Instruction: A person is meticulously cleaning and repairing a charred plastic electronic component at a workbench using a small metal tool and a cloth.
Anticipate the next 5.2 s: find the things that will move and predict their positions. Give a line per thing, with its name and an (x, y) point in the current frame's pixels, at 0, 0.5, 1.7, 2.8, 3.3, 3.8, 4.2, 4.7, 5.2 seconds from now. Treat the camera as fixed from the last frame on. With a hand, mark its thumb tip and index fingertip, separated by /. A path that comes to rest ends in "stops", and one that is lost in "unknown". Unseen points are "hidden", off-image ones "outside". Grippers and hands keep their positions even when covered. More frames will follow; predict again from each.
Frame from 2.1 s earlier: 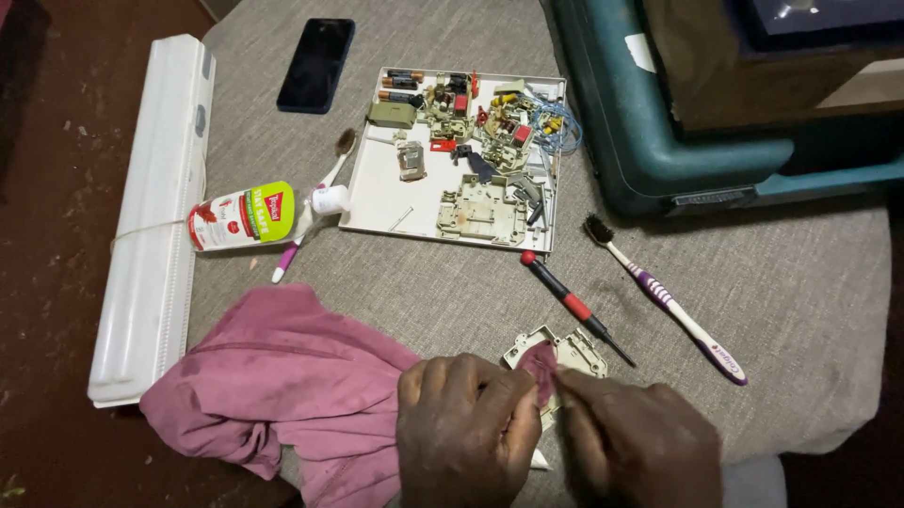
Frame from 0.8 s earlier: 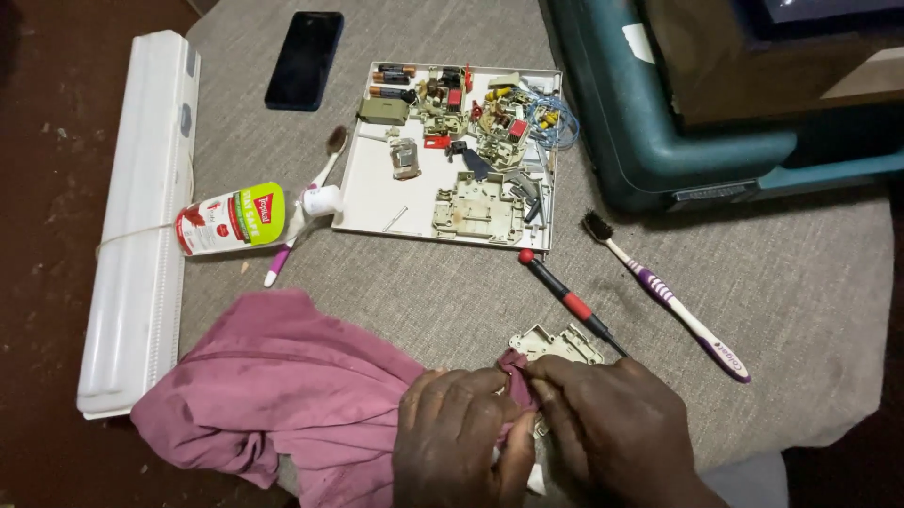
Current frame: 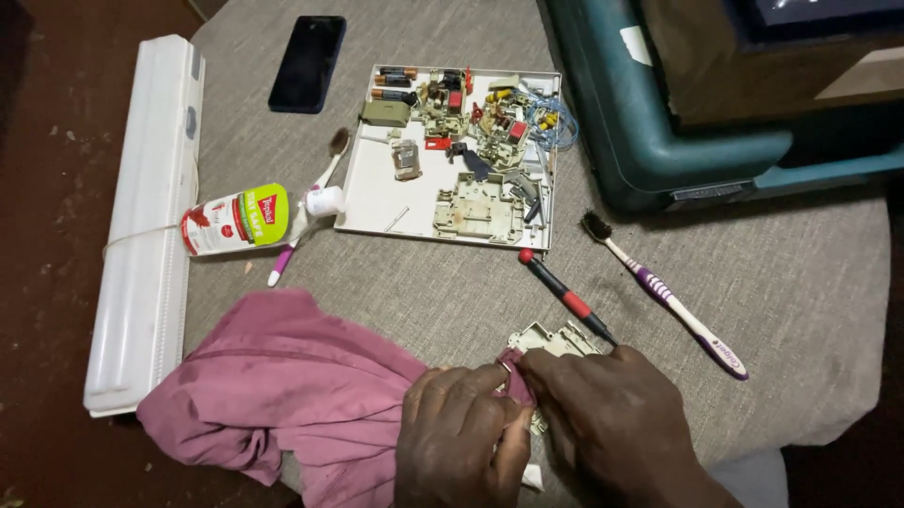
pink cloth: (297, 397) (293, 392) (304, 388) (302, 381) (316, 375) stops
off-white plastic component casing: (551, 347) (549, 367) (547, 353) (541, 358) (549, 359) (540, 353) stops
small metal tweezers: hidden (546, 364) hidden hidden hidden hidden hidden hidden (535, 379)
left hand: (526, 402)/(505, 414) (481, 415)/(484, 414) (518, 406)/(509, 410) (514, 415)/(481, 442) (510, 401)/(491, 438) (512, 409)/(490, 435) (514, 408)/(494, 431) (514, 411)/(492, 438) (514, 406)/(499, 434)
right hand: (541, 386)/(527, 364) (576, 380)/(560, 370) (552, 393)/(544, 382) (524, 407)/(553, 425) (514, 410)/(539, 419) (538, 394)/(534, 397) (535, 384)/(532, 390) (533, 380)/(533, 389) (560, 394)/(535, 381)

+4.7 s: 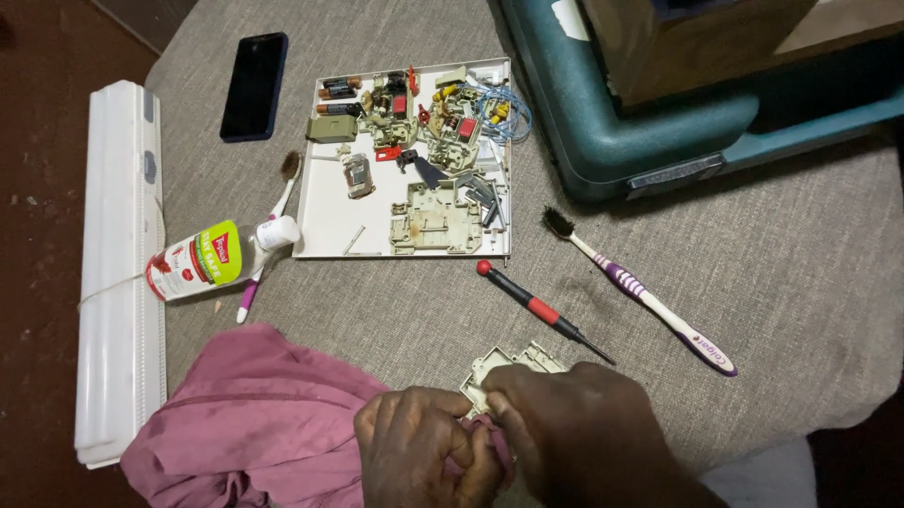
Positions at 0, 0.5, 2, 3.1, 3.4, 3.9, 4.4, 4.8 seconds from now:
pink cloth: (271, 423) (272, 425) (250, 449) (259, 437) stops
off-white plastic component casing: (508, 367) (504, 377) (506, 373) (497, 357) (491, 355) (490, 352) stops
small metal tweezers: hidden (497, 401) (530, 384) hidden hidden hidden hidden hidden
left hand: (485, 432)/(462, 464) (480, 430)/(463, 463) (432, 387)/(429, 368) (460, 379)/(455, 364) (461, 378)/(451, 363) (467, 377)/(460, 362) (466, 380)/(459, 358) (459, 380)/(457, 358)
right hand: (501, 399)/(503, 407) (522, 417)/(499, 402) (536, 396)/(535, 371) (495, 383)/(486, 378) (508, 374)/(500, 353) (494, 366)/(486, 347) (497, 367)/(484, 353) (493, 369)/(484, 355)

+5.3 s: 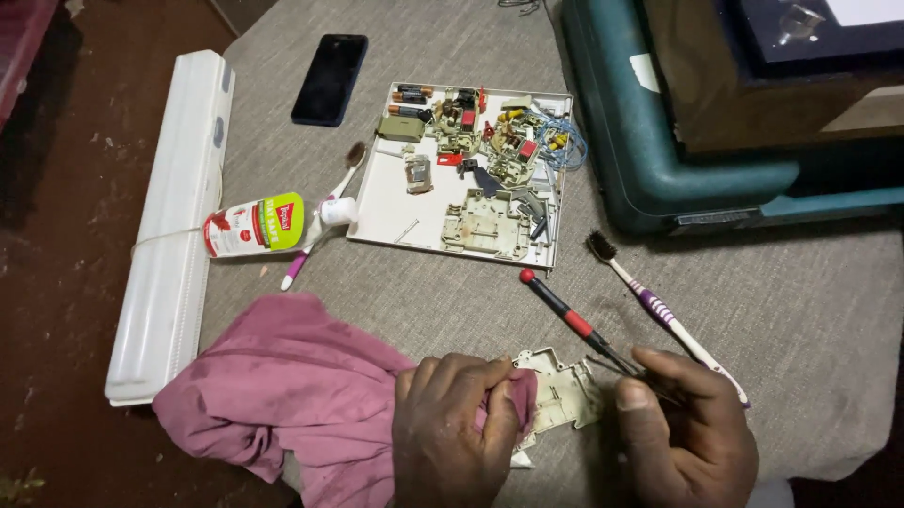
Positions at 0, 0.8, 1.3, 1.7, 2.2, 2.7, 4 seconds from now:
pink cloth: (307, 395) (304, 415) (298, 402) stops
off-white plastic component casing: (557, 392) (561, 393) (547, 416) (556, 393) (554, 388) (562, 375) (565, 373)
small metal tweezers: (621, 371) (599, 400) hidden hidden hidden (555, 371) hidden
left hand: (501, 390)/(508, 367) (532, 362)/(531, 356) (536, 372)/(524, 374) (534, 382)/(523, 387) (534, 383)/(527, 386) stops
right hand: (631, 390)/(644, 360) (585, 404)/(588, 387) (560, 382)/(568, 380) (559, 382)/(563, 383) (563, 383)/(569, 378) (563, 401)/(566, 387) (557, 397)/(563, 385)

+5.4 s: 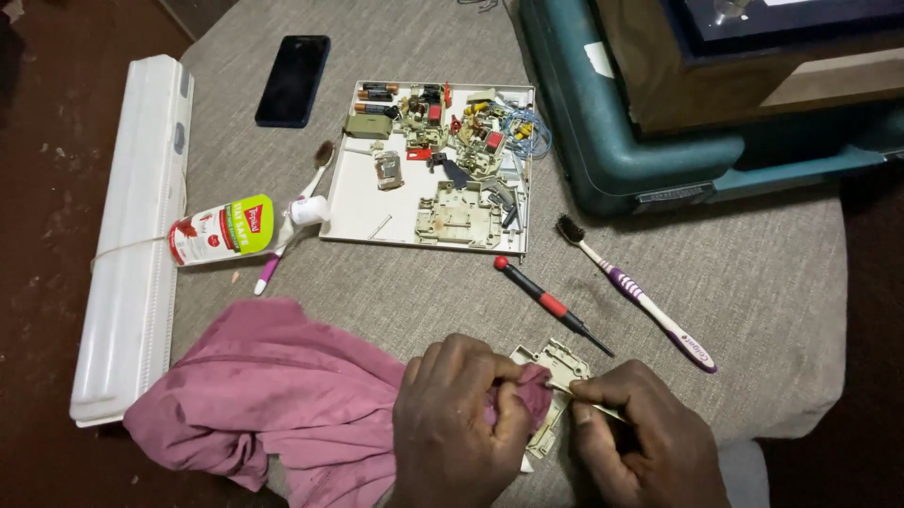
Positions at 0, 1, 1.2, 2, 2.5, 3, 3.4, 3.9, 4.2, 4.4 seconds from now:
off-white plastic component casing: (557, 384) (534, 391) (527, 370) (537, 362) (556, 390) (558, 377) (566, 368) (568, 375) (576, 375) (576, 377)
small metal tweezers: (590, 401) (526, 365) (534, 367) (567, 379) (589, 386) (613, 390) (572, 389) (630, 384) (637, 388) (638, 391)
left hand: (508, 394)/(510, 381) (498, 380)/(508, 359) (495, 369)/(504, 362) (498, 376)/(507, 364) (500, 381)/(507, 365) (532, 393)/(537, 406) (538, 383)/(545, 376) (554, 399)/(553, 394) (584, 381)/(537, 382) (585, 384)/(548, 385)
right hand: (581, 409)/(576, 396) (541, 381)/(530, 370) (545, 375)/(537, 365) (541, 374)/(534, 361) (603, 399)/(595, 383) (623, 407)/(617, 391) (591, 405)/(581, 395) (638, 404)/(633, 387) (631, 401)/(632, 381) (629, 403)/(629, 380)

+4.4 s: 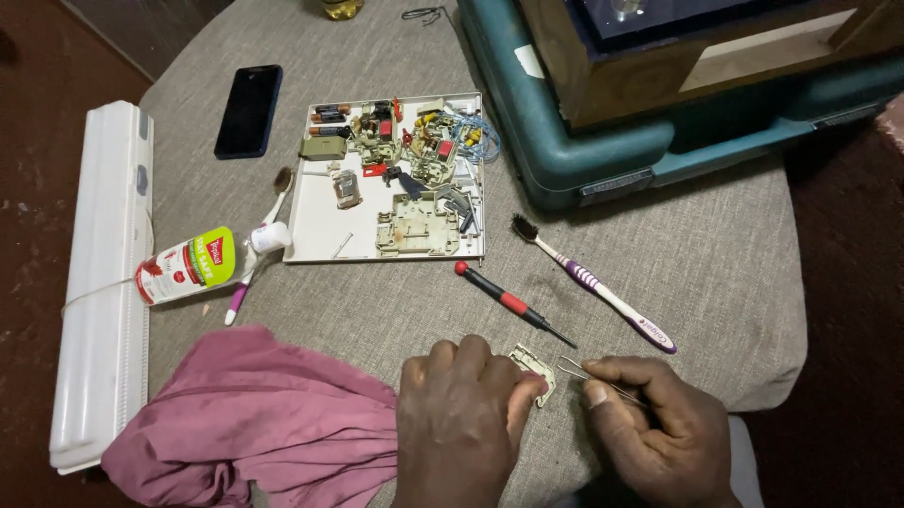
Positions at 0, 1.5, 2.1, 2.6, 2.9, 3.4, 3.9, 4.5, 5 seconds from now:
pink cloth: (266, 421) (270, 418) (268, 434) (268, 429) (264, 430) (250, 442) (256, 429) (247, 425) (240, 433)
off-white plastic component casing: (534, 373) (532, 366) (530, 370) (525, 374) (523, 384) (498, 393) (505, 376) stops
small metal tweezers: (596, 380) (592, 378) (587, 379) (586, 379) (588, 380) (585, 378) (581, 380) (579, 377) (556, 354)
left hand: (546, 378)/(511, 383) (513, 398)/(511, 374) (539, 374)/(502, 379) (519, 405)/(512, 388) (509, 384)/(508, 387) (476, 427)/(467, 415) (492, 402)/(472, 403) (339, 415)/(325, 369) (370, 423)/(390, 385)
right hand: (589, 392)/(588, 370) (582, 388)/(575, 370) (580, 392)/(579, 369) (575, 390)/(574, 368) (577, 390)/(576, 370) (576, 386)/(575, 367) (577, 382)/(572, 364) (577, 387)/(578, 366) (577, 404)/(543, 379)

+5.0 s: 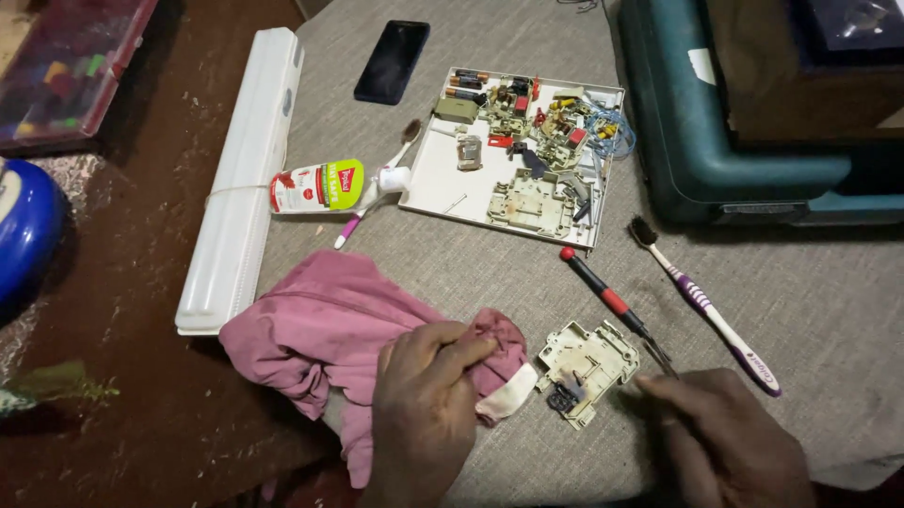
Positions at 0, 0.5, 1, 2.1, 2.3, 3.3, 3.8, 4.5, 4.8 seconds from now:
off-white plastic component casing: (585, 370) (588, 366) (591, 367) (585, 355) (577, 351) (580, 345) (586, 345) (584, 370) (584, 370)
small metal tweezers: (660, 361) (584, 386) (578, 384) hidden hidden hidden hidden (635, 394) (644, 360)
left hand: (461, 373)/(491, 343) (547, 385)/(534, 349) (538, 386)/(538, 376) (512, 392)/(543, 370) (535, 399)/(534, 357) (521, 386)/(546, 355) (524, 387)/(550, 347) (487, 379)/(539, 328) (516, 354)/(529, 295)
right hand: (670, 416)/(639, 382) (600, 413)/(594, 385) (620, 435)/(595, 386) (571, 408)/(560, 385) (557, 407)/(560, 380) (569, 398)/(569, 389) (561, 418)/(546, 400) (673, 399)/(676, 384) (657, 384)/(638, 341)

